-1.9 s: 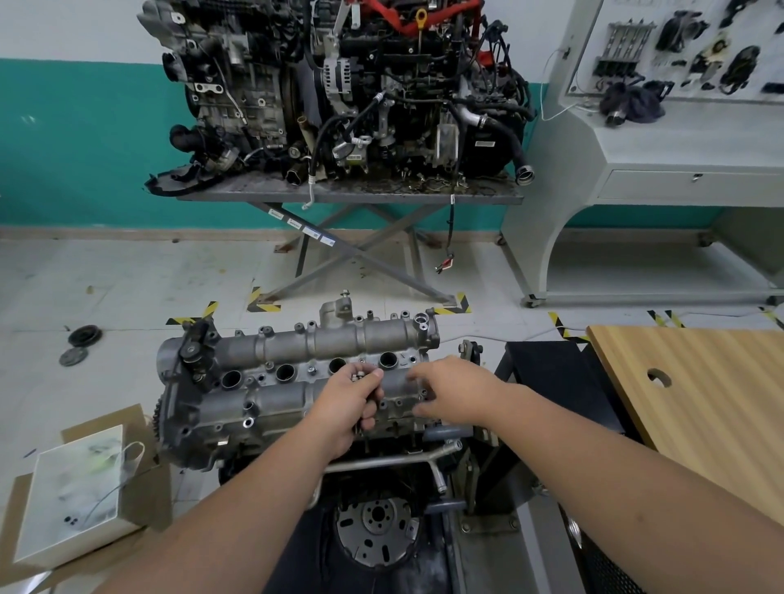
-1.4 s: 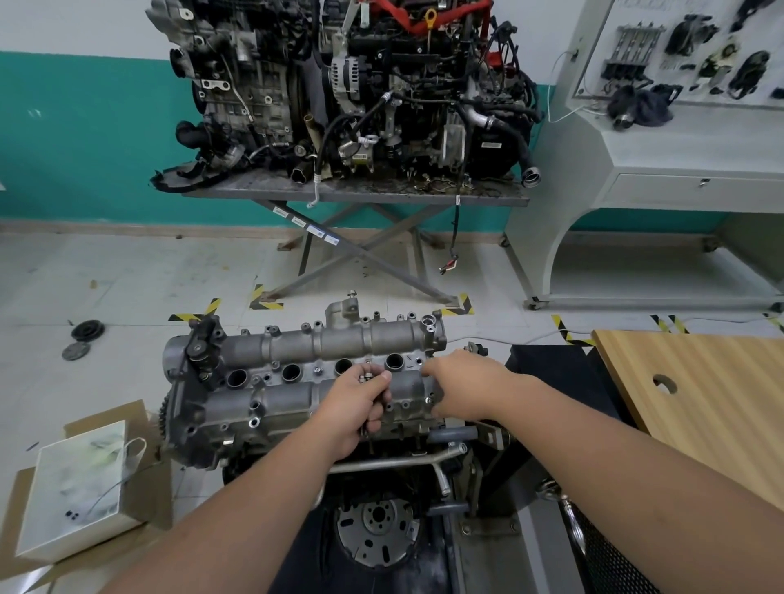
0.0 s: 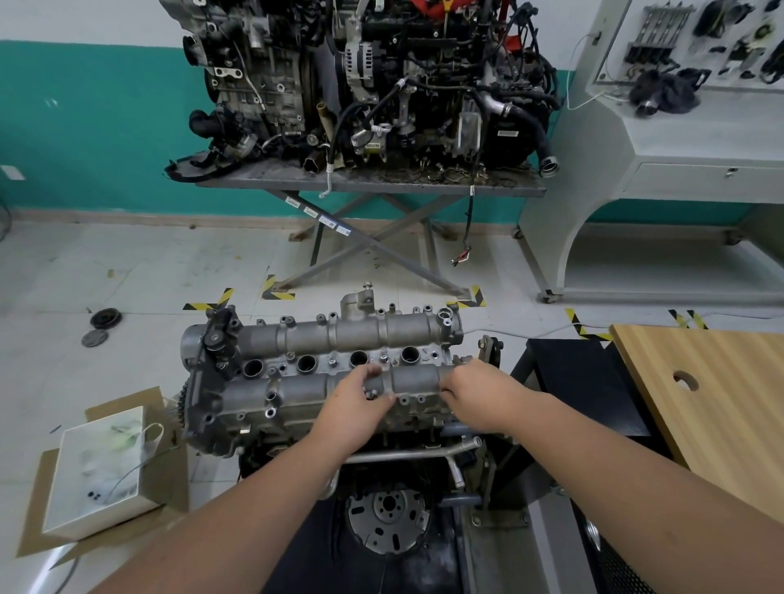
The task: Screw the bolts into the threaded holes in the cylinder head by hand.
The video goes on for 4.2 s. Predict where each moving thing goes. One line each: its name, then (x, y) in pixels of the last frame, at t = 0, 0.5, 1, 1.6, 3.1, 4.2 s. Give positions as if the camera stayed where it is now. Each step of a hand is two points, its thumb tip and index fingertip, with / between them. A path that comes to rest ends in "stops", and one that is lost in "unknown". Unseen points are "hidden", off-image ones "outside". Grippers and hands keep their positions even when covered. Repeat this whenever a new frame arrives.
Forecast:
left hand: (391, 390)/(382, 365) (393, 393)/(378, 356) (393, 395)/(379, 355) (395, 400)/(382, 358) (286, 390)/(294, 396) (295, 405)/(293, 387)
right hand: (452, 389)/(465, 407) (445, 387)/(458, 402) (442, 389)/(457, 404) (438, 387)/(458, 391) (359, 416)/(362, 372) (354, 422)/(362, 371)

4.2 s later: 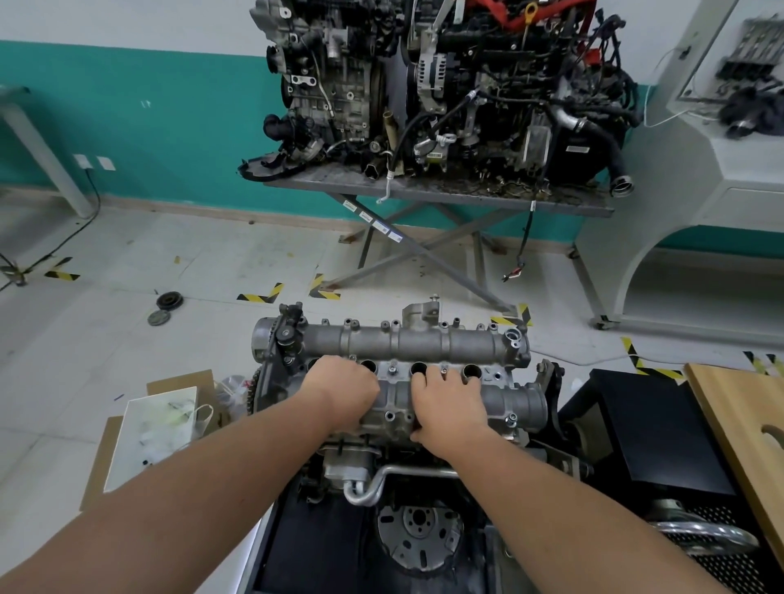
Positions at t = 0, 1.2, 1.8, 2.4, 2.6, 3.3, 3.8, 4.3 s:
bunch of bolts: hidden hidden hidden (414, 360) (413, 374) (389, 366) stops
long steel bolt: hidden hidden hidden hidden (434, 356) (469, 416) (459, 403) (448, 410)
left hand: (354, 409)/(353, 391) (344, 402)/(354, 386) (380, 375)/(374, 359) (429, 378)/(454, 350) (432, 383)/(454, 360) (396, 385)/(405, 366) (395, 381)/(401, 369) (393, 381)/(399, 370)
right hand: (410, 435)/(421, 383) (422, 433)/(419, 372) (427, 368)/(431, 338) (435, 363)/(425, 353) (437, 360)/(438, 374) (476, 393)/(488, 411) (460, 391)/(471, 406) (449, 408)/(453, 421)

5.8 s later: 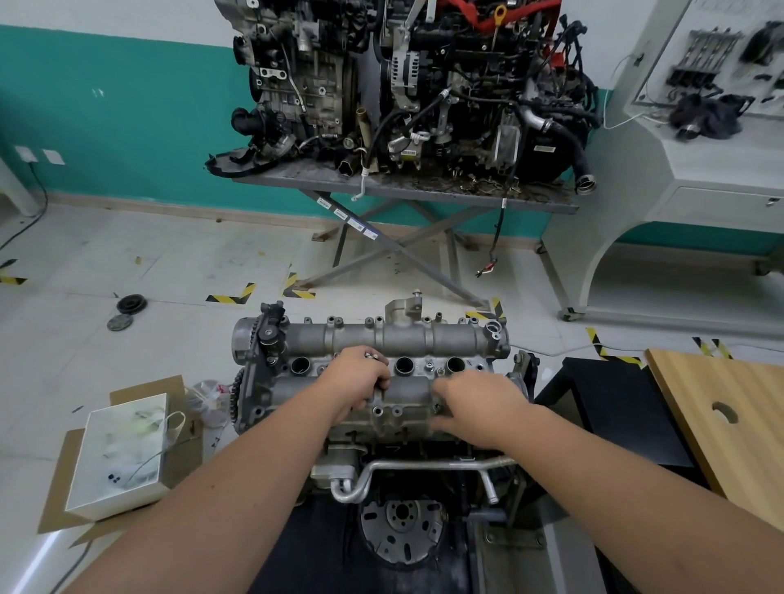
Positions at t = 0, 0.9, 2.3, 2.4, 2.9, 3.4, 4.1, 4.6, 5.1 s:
bunch of bolts: (372, 358) (357, 371) (294, 368) (295, 366) (299, 367) (304, 369) (304, 367) (275, 377) (265, 346)
long steel bolt: hidden (368, 353) (376, 404) (377, 404) (373, 407) (370, 409) hidden hidden (359, 414)
long steel bolt: hidden hidden hidden hidden hidden hidden hidden (281, 364) (316, 366)
left hand: (380, 374)/(385, 369) (368, 380)/(401, 347) (307, 373)/(309, 367) (306, 372)/(309, 366) (310, 374)/(313, 368) (311, 378)/(315, 370) (309, 375)/(317, 370) (303, 356)/(313, 348) (269, 349)/(280, 344)
right hand: (428, 417)/(447, 403) (368, 362)/(354, 358) (401, 387)/(380, 395) (403, 386)/(384, 396) (383, 389)/(375, 398) (380, 409)/(379, 414) (358, 395)/(376, 397) (278, 371)/(277, 368) (322, 349)/(324, 339)

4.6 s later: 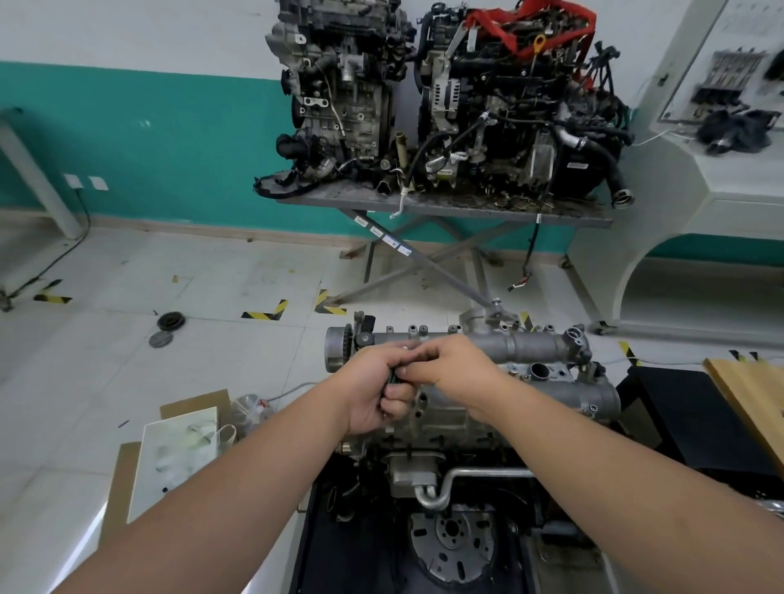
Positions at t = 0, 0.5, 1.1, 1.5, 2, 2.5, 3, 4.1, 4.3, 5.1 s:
bunch of bolts: (392, 378) (368, 351) (362, 363) hidden hidden hidden hidden (513, 343) (489, 341) (479, 335)
long steel bolt: (399, 366) (428, 369) (417, 403) (417, 407) (418, 409) hidden hidden hidden hidden hidden
long steel bolt: hidden hidden hidden hidden hidden hidden hidden (545, 319) (531, 306) (514, 320)
left hand: (417, 358)/(427, 351) (371, 354)/(381, 349) (370, 368)/(378, 361) (371, 368)/(379, 362) (372, 368)/(378, 362) (371, 370)/(379, 362) (377, 375)/(385, 366) (512, 333)/(515, 327) (486, 337)/(495, 329) (488, 333)/(493, 331)
right hand: (397, 373)/(396, 370) (432, 352)/(436, 342) (416, 391)/(417, 391) (419, 405)/(422, 410) (418, 402)/(409, 403) (413, 403)/(412, 404) (397, 406)/(405, 400) (553, 302)/(556, 298) (541, 291)/(537, 288) (516, 311)/(512, 315)

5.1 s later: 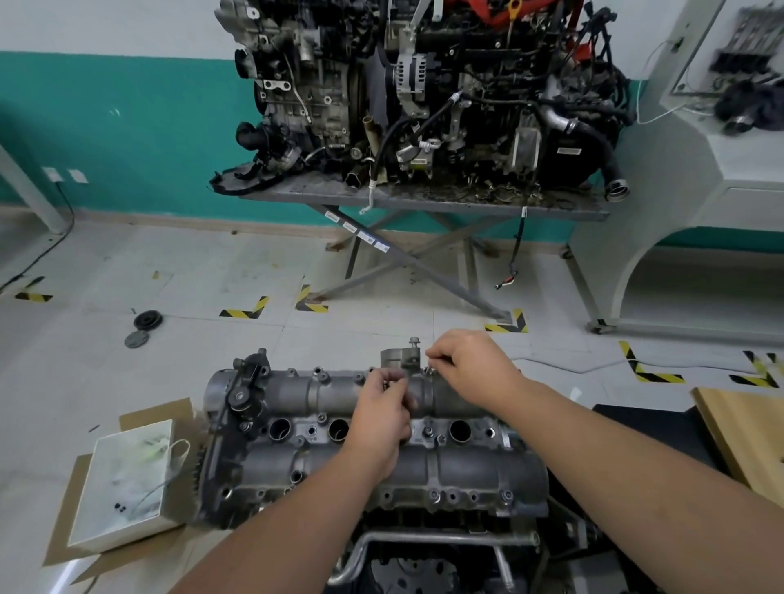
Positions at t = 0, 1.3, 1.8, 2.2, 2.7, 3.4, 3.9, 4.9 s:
bunch of bolts: (388, 385) (390, 385) (392, 385) (393, 384) (390, 385) (361, 371) (316, 390) (306, 404)
left hand: (401, 382)/(407, 380) (397, 403)/(404, 379) (399, 400)/(406, 380) (396, 401)/(403, 379) (397, 403)/(403, 380) (359, 385)/(367, 339) (322, 398)/(324, 390) (316, 407)/(318, 396)
right hand: (432, 358)/(431, 360) (415, 362)/(431, 358) (408, 371)/(430, 356) (428, 395)/(440, 369) (427, 364)/(435, 373) (364, 376)/(361, 376) (371, 347)/(364, 347) (376, 362)/(376, 366)

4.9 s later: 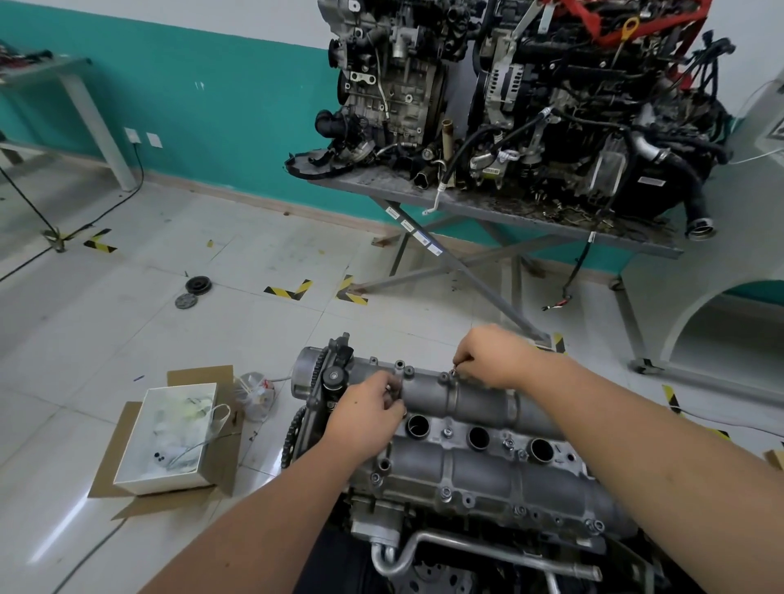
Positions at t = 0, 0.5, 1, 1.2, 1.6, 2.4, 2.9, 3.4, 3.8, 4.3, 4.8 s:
long steel bolt: hidden hidden hidden hidden hidden (397, 373) (402, 357) stops
left hand: (399, 399)/(402, 389) (399, 400)/(400, 390) (401, 412)/(401, 396) (398, 411)/(400, 393) (398, 405)/(397, 387) (418, 392)/(395, 346) (410, 409)/(398, 401) (414, 417)/(397, 408) (410, 415)/(397, 405) (411, 415)/(397, 404) (404, 412)/(397, 409)
right hand: (463, 366)/(461, 370) (455, 365)/(466, 369) (457, 364)/(469, 370) (452, 361)/(470, 364) (437, 353)/(462, 365) (401, 373)/(392, 370) (407, 342)/(408, 344) (407, 356)/(425, 364) (395, 351)/(408, 355) (398, 352)/(407, 360) (407, 360)/(418, 352)

